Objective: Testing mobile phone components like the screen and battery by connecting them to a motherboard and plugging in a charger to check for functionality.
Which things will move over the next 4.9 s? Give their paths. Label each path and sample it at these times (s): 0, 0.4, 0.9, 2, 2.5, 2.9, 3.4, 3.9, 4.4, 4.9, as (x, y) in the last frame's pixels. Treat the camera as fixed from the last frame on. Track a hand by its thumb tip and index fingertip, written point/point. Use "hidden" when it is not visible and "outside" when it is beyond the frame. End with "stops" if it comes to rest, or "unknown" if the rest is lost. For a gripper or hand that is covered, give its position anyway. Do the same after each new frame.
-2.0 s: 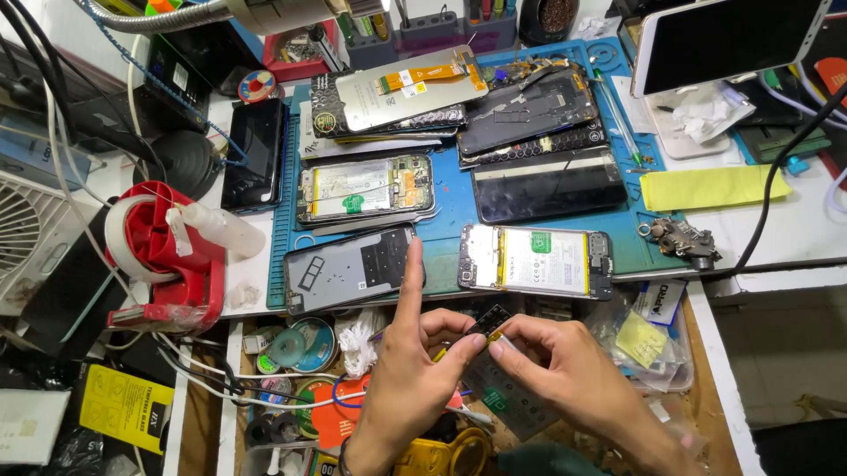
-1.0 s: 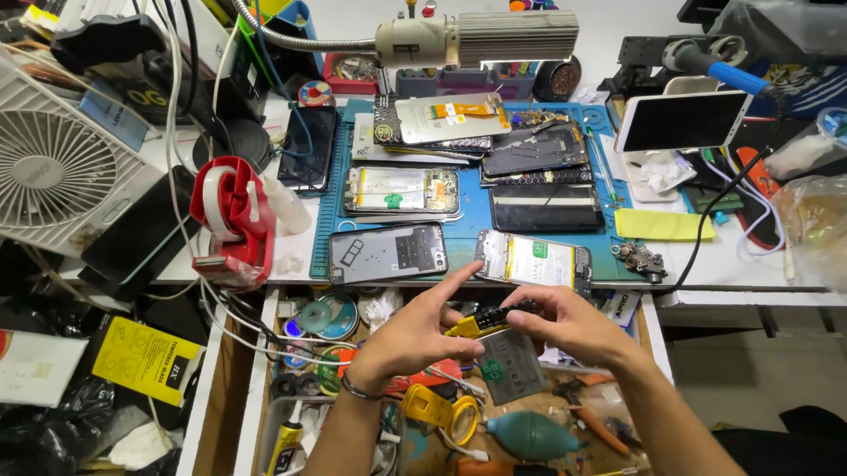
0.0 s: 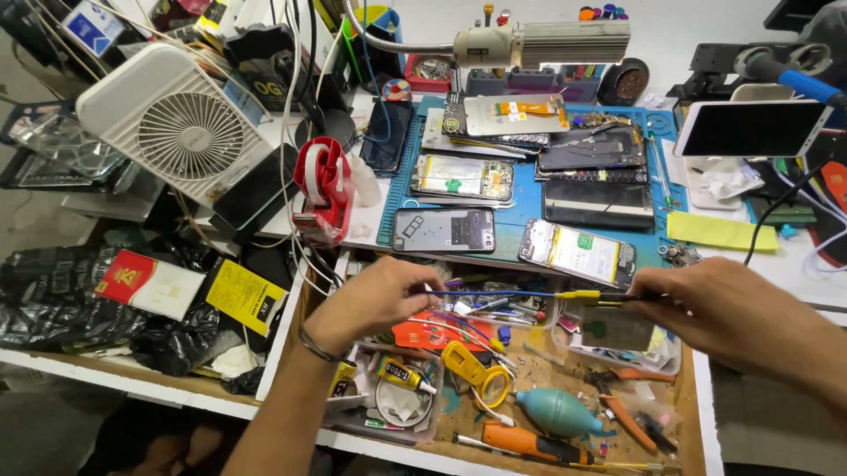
grey phone battery with charging board: (615, 321) (745, 285) (605, 252) (357, 138) (353, 126) (350, 124) (352, 125) (358, 118) (344, 101) (292, 133)
blue cable with yellow plugs: (496, 292) (504, 248) (314, 222) (260, 21) (253, 21) (252, 10) (259, 14) (263, 11) outside outside
left hand: (433, 304)/(445, 302) (335, 244)/(329, 240) (82, 90)/(105, 95) outside outside outside outside outside outside (286, 103)/(297, 91)
right hand: (633, 314)/(648, 311) (772, 261)/(792, 286) (642, 238)/(642, 223) (368, 129)/(380, 137) (363, 114)/(375, 128) (355, 112)/(371, 125) (359, 110)/(373, 125) (363, 106)/(373, 120) (364, 75)/(364, 91) (297, 94)/(304, 106)

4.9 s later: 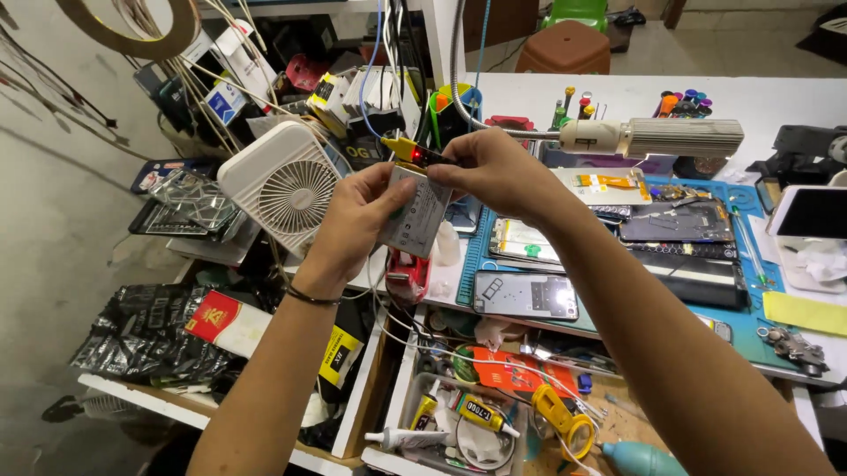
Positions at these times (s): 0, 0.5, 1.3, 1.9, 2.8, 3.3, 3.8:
grey phone battery with charging board: (417, 208) (412, 231) (450, 226) (456, 212) (447, 180) (437, 141) (380, 71)
blue cable with yellow plugs: (364, 86) (368, 102) (387, 70) (390, 66) (393, 22) hidden hidden
left hand: (418, 182)/(422, 170) (411, 205)/(417, 191) (462, 200)/(469, 176) (472, 183)/(474, 180) (457, 143)/(460, 140) (428, 116)/(437, 111) (364, 37)/(356, 13)
right hand: (428, 175)/(429, 184) (424, 189)/(420, 199) (466, 209)/(458, 191) (473, 197)/(470, 138) (466, 161)/(457, 58) (445, 114)/(419, 15) (440, 46)/outside

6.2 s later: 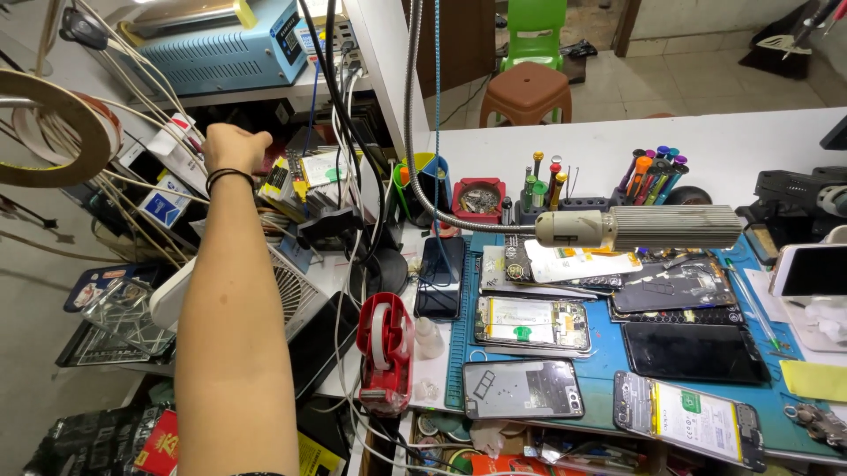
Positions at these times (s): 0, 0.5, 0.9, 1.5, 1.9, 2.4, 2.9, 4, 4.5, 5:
opened phone with exposed battery: (686, 419) (686, 419) (686, 419) (686, 419) (686, 419) (686, 419) (686, 419) outside (771, 450) (766, 456)
left hand: (266, 140)/(260, 141) (280, 171)/(254, 192) unknown

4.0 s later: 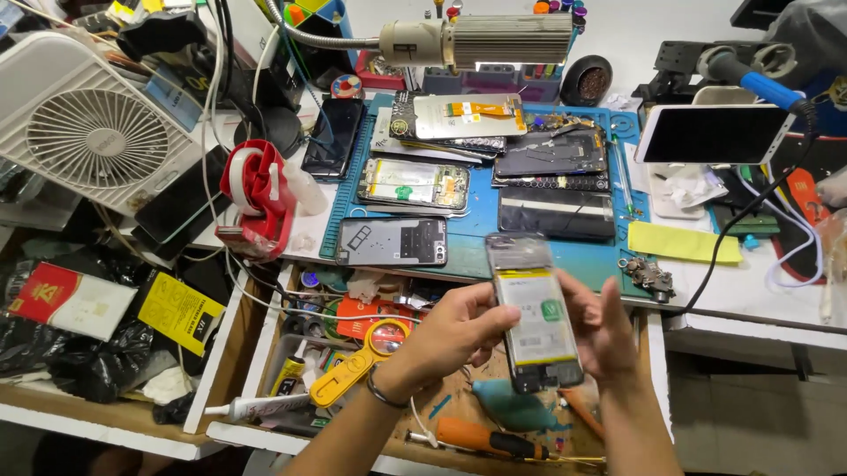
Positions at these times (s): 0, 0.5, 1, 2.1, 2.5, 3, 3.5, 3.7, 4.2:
opened phone with exposed battery: (533, 312) (598, 269) (591, 271) (588, 284) (593, 269) (612, 268) (529, 292) (518, 293) (513, 291)
white charging cable: (344, 319) (307, 308) (348, 314) (333, 318) (330, 315) (334, 306) (305, 317) (300, 318) (289, 339)
left hand: (526, 308)/(516, 319) (372, 285)/(398, 297) (431, 289)/(444, 321) (142, 365)/(165, 360) (440, 357)/(441, 352) (491, 337)/(493, 328) (458, 334)/(462, 321) (443, 331)/(457, 329) (437, 329)/(446, 314)
right hand: (615, 282)/(535, 269) (612, 264)/(599, 236) (605, 264)/(590, 236) (583, 281)/(586, 248) (594, 275)/(594, 233) (622, 274)/(600, 236) (534, 295)/(513, 264) (522, 294)/(502, 266) (517, 292)/(498, 258)

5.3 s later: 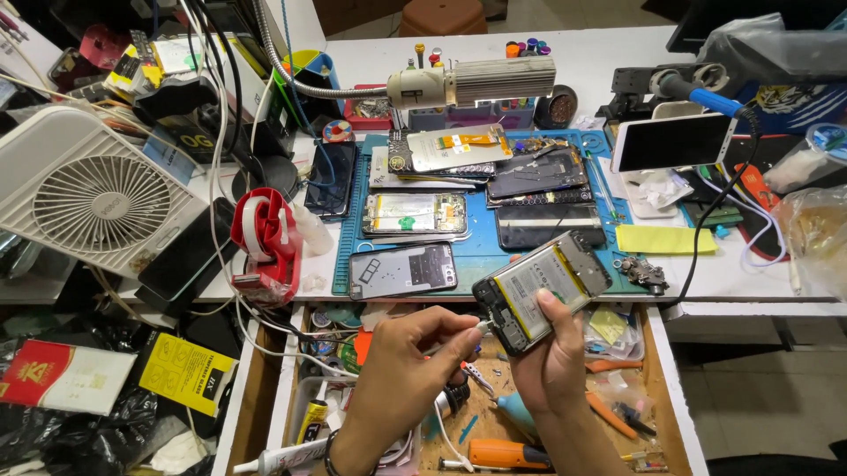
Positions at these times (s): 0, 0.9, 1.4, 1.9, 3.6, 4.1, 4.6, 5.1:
opened phone with exposed battery: (541, 291) (532, 307) (552, 302) (576, 295) hidden hidden hidden hidden
white charging cable: (331, 369) (343, 355) (344, 359) (340, 367) hidden hidden (282, 348) (322, 358)
left hand: (480, 335)/(484, 331) (504, 340)/(501, 326) (501, 346)/(501, 332) (497, 348)/(494, 330) unknown
right hand: (545, 293)/(545, 257) (541, 305)/(511, 282) (560, 301)/(541, 272) (574, 302)/(594, 258) unknown

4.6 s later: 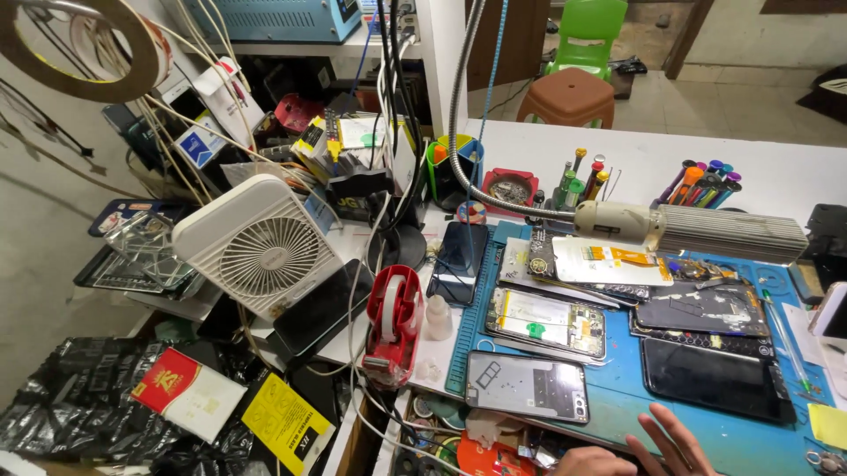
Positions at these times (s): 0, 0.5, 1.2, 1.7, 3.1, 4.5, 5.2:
opened phone with exposed battery: hidden hidden outside (701, 475) (686, 466) (681, 457) (671, 449)
white charging cable: (390, 443) (421, 463) outside outside (437, 475) (428, 466) outside
left hand: outside/(642, 471) outside/(618, 453) outside outside outside (584, 472)/outside (579, 469)/outside
right hand: (692, 458)/(658, 410) outside/(707, 459) outside/(688, 457) outside/(642, 400) (701, 472)/(652, 394) (682, 454)/(642, 395) (670, 449)/(638, 398)

